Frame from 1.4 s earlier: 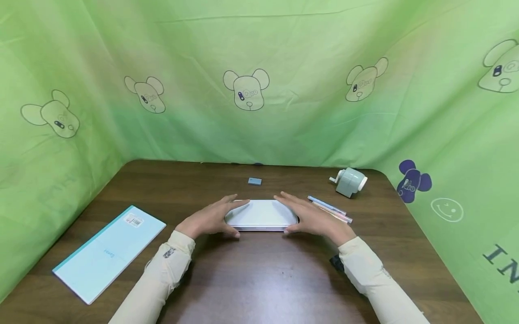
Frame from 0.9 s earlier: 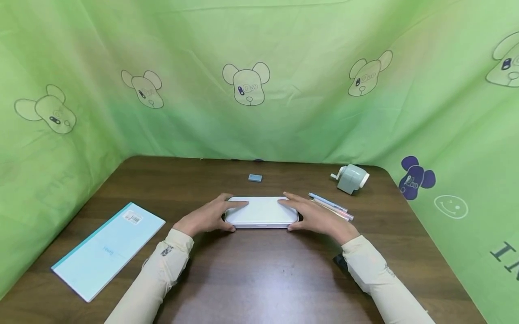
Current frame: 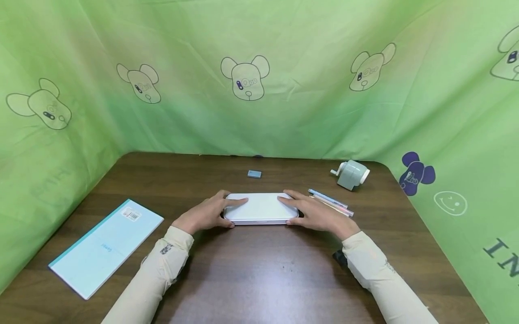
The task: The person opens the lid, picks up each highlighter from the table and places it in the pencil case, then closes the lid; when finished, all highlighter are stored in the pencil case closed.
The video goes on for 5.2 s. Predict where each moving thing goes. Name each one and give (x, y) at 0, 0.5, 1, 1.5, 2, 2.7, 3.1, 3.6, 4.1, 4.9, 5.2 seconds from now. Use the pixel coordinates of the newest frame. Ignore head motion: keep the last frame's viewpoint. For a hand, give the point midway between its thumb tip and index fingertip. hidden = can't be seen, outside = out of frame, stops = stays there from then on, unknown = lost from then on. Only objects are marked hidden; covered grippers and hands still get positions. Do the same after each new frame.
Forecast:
left hand: (243, 214) (242, 213) (242, 213) (237, 210) (237, 207) (235, 206) (234, 204) (234, 204) (233, 199) stops
right hand: (287, 211) (287, 210) (287, 207) (291, 194) (293, 188) (297, 186) (298, 183) stops

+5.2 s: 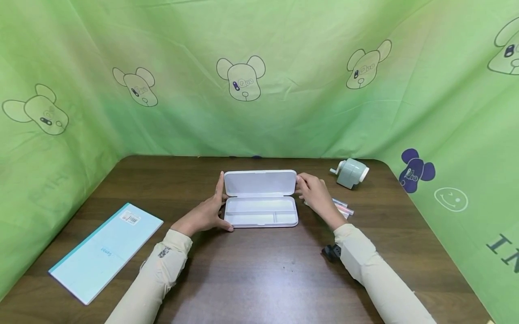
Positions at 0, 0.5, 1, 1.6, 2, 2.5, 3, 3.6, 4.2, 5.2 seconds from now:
blue highlighter: (336, 201) (336, 201) (336, 201) (336, 201) (336, 201) (329, 197) (327, 194) (315, 194) (291, 195) (249, 202)
right hand: (299, 180) (305, 177) (345, 190) (349, 202) (349, 203) (350, 205) (348, 201) (337, 200) (311, 200) (269, 203)

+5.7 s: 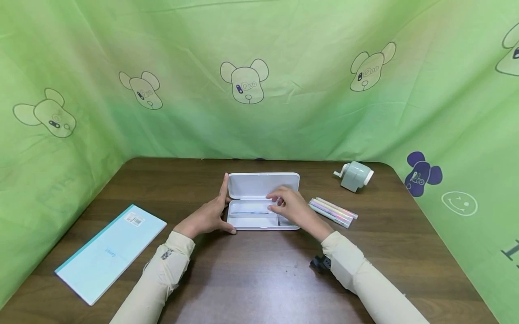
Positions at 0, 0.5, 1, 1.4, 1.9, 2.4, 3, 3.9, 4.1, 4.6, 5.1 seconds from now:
pink highlighter: (337, 207) (337, 207) (337, 207) (337, 207) (337, 207) (337, 207) (337, 207) (339, 204) (335, 202) (324, 205) (309, 203)
right hand: (271, 204) (304, 200) (337, 200) (353, 205) (359, 212) (359, 215) (359, 216) (361, 213) (357, 211) (346, 212) (327, 207)

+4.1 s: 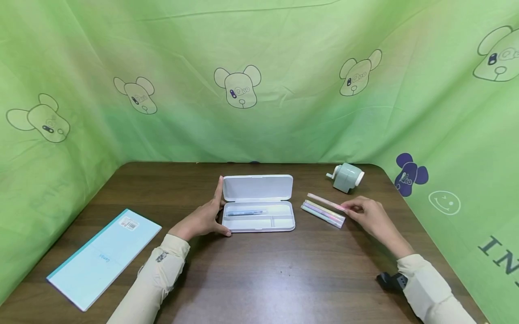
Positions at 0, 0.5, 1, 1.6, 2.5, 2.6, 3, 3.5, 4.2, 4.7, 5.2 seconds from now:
pink highlighter: (328, 202) (317, 206) (302, 204) (280, 204) (252, 207) (252, 208) (251, 214) stops
right hand: (349, 211) (338, 212) (320, 207) (299, 206) (271, 209) (270, 209) (275, 204) (312, 198) (343, 207) (343, 214) (345, 215)

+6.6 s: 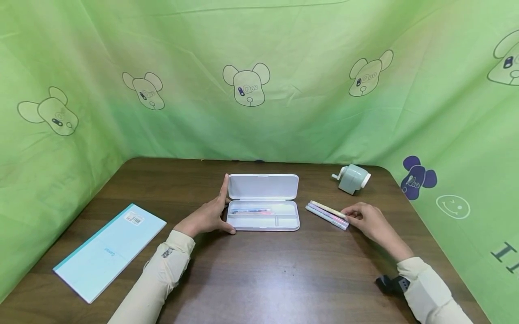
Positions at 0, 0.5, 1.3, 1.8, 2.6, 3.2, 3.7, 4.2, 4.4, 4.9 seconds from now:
yellow highlighter: (329, 210) (330, 206) (329, 204) (327, 205) (324, 206) (321, 206) (314, 207) (302, 207) (298, 207) (280, 206)
right hand: (350, 218) (351, 214) (349, 214) (350, 213) (345, 213) (342, 212) (332, 212) (320, 210) (316, 210) (299, 207)

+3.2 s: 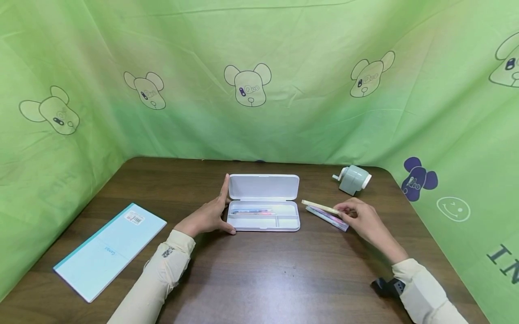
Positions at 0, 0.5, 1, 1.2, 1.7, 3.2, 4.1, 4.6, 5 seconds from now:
yellow highlighter: (321, 207) (314, 208) (303, 207) (298, 207) (280, 206) (255, 209) stops
right hand: (342, 213) (332, 213) (321, 211) (317, 211) (300, 208) (274, 209) (277, 205) (300, 205) (325, 208)

